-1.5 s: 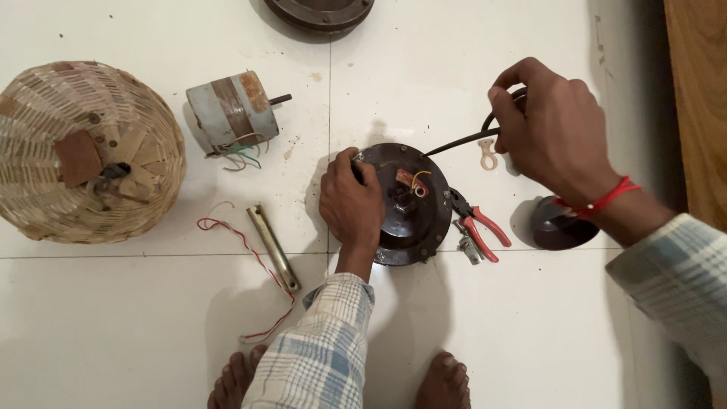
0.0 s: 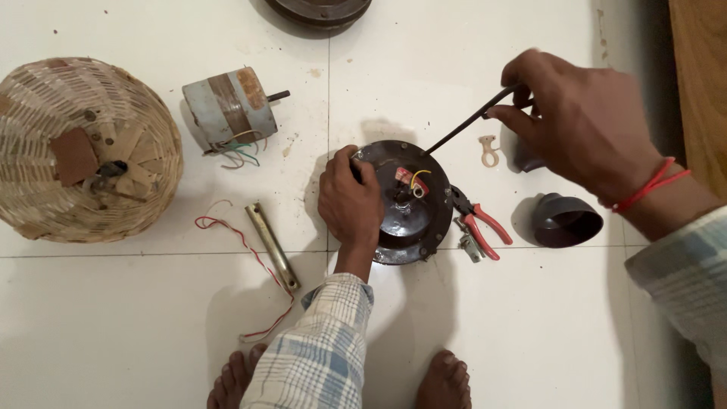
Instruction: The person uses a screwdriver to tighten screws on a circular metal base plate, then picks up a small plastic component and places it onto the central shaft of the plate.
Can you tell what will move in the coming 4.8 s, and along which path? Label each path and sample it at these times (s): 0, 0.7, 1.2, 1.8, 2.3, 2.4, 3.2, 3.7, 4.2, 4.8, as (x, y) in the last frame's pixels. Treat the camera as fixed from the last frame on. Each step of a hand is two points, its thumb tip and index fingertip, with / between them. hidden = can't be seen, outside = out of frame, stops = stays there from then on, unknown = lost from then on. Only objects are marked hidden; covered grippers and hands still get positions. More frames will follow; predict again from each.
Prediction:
black loop-handled screwdriver: (480, 112) (485, 118) (476, 117) (471, 118) (487, 136) (487, 137) (482, 122) (479, 117) (475, 122) (486, 132)
right hand: (494, 113)/(516, 86) (516, 131)/(523, 88) (512, 127)/(512, 84) (517, 127)/(502, 89) (508, 145)/(558, 134) (508, 143)/(560, 130) (491, 100)/(518, 67) (505, 114)/(496, 72) (476, 87)/(492, 82) (514, 100)/(527, 91)

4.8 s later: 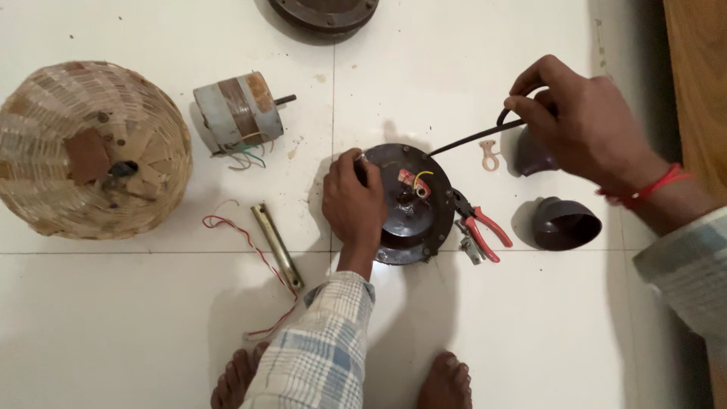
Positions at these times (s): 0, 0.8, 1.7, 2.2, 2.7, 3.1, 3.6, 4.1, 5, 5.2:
black loop-handled screwdriver: (486, 133) (488, 138) (485, 144) (486, 145) (485, 145) (493, 145) (488, 158) (488, 178) (499, 183) (505, 190)
dark round metal base plate with red label: (400, 204) (401, 206) (401, 205) (400, 205) (402, 204) (402, 200) (399, 197) (396, 197) (381, 199) (379, 192)
left hand: (367, 164)/(357, 153) (367, 163)/(359, 153) (365, 165)/(357, 154) (366, 165)/(357, 155) (371, 159)/(363, 150) (397, 147)/(382, 140) (421, 167)/(394, 134) (421, 170)/(401, 138) (379, 161)/(350, 160) (374, 155)/(346, 148)
right hand: (513, 102)/(525, 94) (511, 114)/(515, 104) (504, 125)/(509, 115) (502, 127)/(507, 117) (500, 157)/(498, 124) (509, 151)/(517, 113) (545, 142)/(516, 120) (529, 176)/(528, 161) (509, 192)/(529, 193) (523, 198)/(535, 195)

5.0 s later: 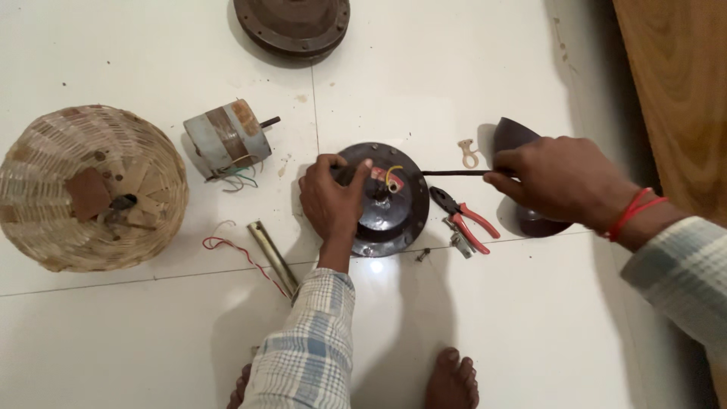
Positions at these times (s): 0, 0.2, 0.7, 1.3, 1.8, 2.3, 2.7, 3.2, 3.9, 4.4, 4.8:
black loop-handled screwdriver: (479, 173) (486, 178) (472, 222) (458, 235) (426, 234) (420, 177) (459, 144) (472, 160) (432, 142) (423, 138) (422, 140)
dark round metal base plate with red label: (375, 200) (372, 194) (376, 193) (376, 193) (374, 191) (375, 188) (373, 187) (376, 185) (390, 199) stops
left hand: (369, 165)/(342, 167) (364, 160)/(337, 156) (366, 165)/(319, 157) (373, 162)/(335, 145) (327, 173)/(314, 167) (329, 150)/(321, 144) (332, 161)/(321, 157) (341, 148)/(333, 142) (369, 152)/(364, 145) stops
right hand: (489, 179)/(508, 179) (502, 183)/(514, 180) (477, 229)/(486, 220) (488, 236)/(480, 223) (454, 242)/(450, 230) (436, 192)/(451, 183) (473, 148)/(485, 150) (483, 165)/(488, 157) (442, 149)/(460, 145) (440, 145)/(449, 137) (444, 145)/(448, 138)

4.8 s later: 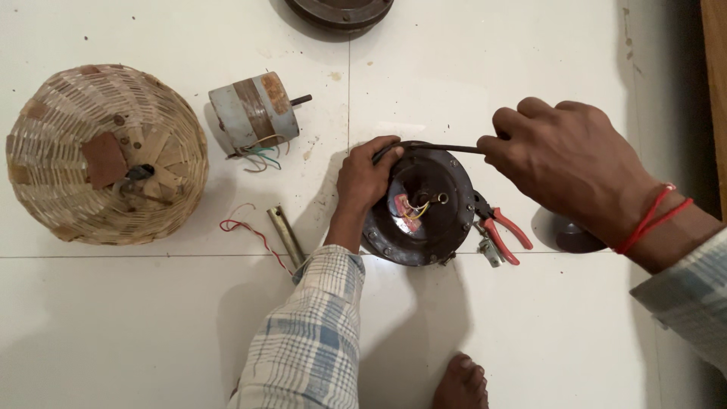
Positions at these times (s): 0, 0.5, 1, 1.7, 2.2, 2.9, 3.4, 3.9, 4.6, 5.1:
black loop-handled screwdriver: (468, 149) (467, 158) (460, 156) (468, 80) (510, 172) (444, 158) (437, 139) (517, 139) (567, 188) (557, 197)
dark round metal base plate with red label: (416, 203) (415, 204) (415, 205) (419, 200) (416, 207) (414, 208) (416, 204) (417, 205) (443, 204) (451, 208)
left hand: (400, 149)/(395, 140) (400, 149)/(395, 139) (401, 149)/(396, 139) (400, 143)/(394, 139) (388, 145)/(394, 146) (392, 140)/(393, 141) (390, 139)/(391, 140) (383, 149)/(381, 146) (401, 164)/(396, 151) (468, 214)/(457, 191)
right hand: (495, 159)/(499, 150) (500, 162)/(496, 153) (501, 162)/(491, 145) (487, 131)/(495, 127) (480, 163)/(494, 160) (473, 150)/(499, 150) (472, 148)/(489, 159) (493, 157)/(512, 156) (513, 187)/(517, 179) (525, 154)/(533, 149)

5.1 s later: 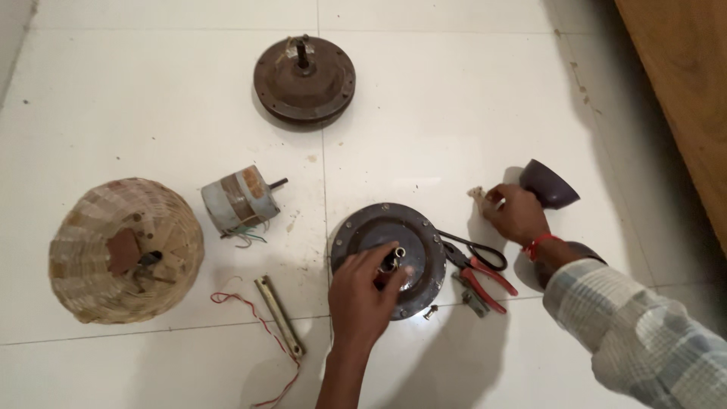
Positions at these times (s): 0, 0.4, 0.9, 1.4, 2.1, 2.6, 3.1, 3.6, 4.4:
dark round metal base plate with red label: (389, 261) (379, 260) (364, 282) (356, 276) (358, 242) stops
small beige plastic clip: (479, 197) (512, 197) (471, 219) (404, 230) (401, 240) (389, 252) (405, 248) (413, 235) (400, 231)
left hand: (405, 266)/(394, 244) (386, 256)/(384, 243) (365, 286)/(368, 273) (357, 275)/(356, 260) (363, 242)/(357, 224) (374, 243)/(365, 235) (404, 256)/(397, 238) (402, 252)/(392, 242) (401, 254)/(385, 250)
right hand: (478, 202)/(489, 195) (522, 190)/(507, 188) (473, 204)/(470, 219) (410, 239)/(410, 228) (394, 228)/(393, 228) (388, 243)/(387, 246) (406, 228)/(404, 231) (440, 199)/(437, 199) (417, 242)/(409, 238)

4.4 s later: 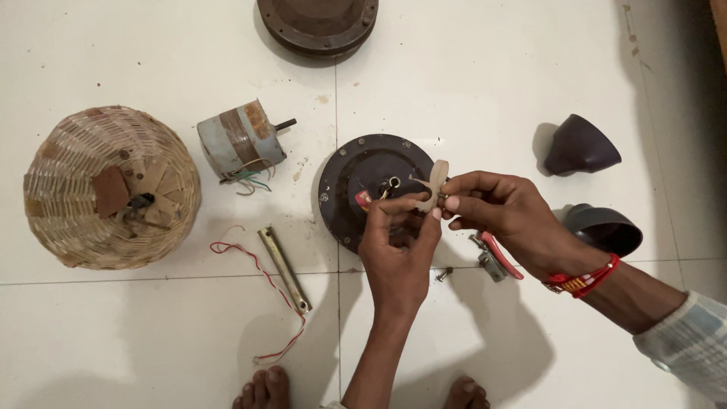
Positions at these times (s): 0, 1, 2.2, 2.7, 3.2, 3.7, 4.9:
small beige plastic clip: (434, 187) (434, 187) (404, 213) (410, 193) (417, 191) (416, 194) (402, 213)
left hand: (435, 213)/(416, 207) (434, 212)/(417, 203) (406, 222)/(393, 199) (385, 213)/(365, 179) (397, 190)/(383, 178) (387, 190)/(380, 173) (381, 203)/(378, 165)
right hand: (453, 201)/(441, 196) (445, 205)/(440, 198) (419, 218)/(421, 202) (426, 207)/(428, 196) (431, 205)/(435, 197) (430, 206)/(434, 198) (419, 216)/(416, 209)

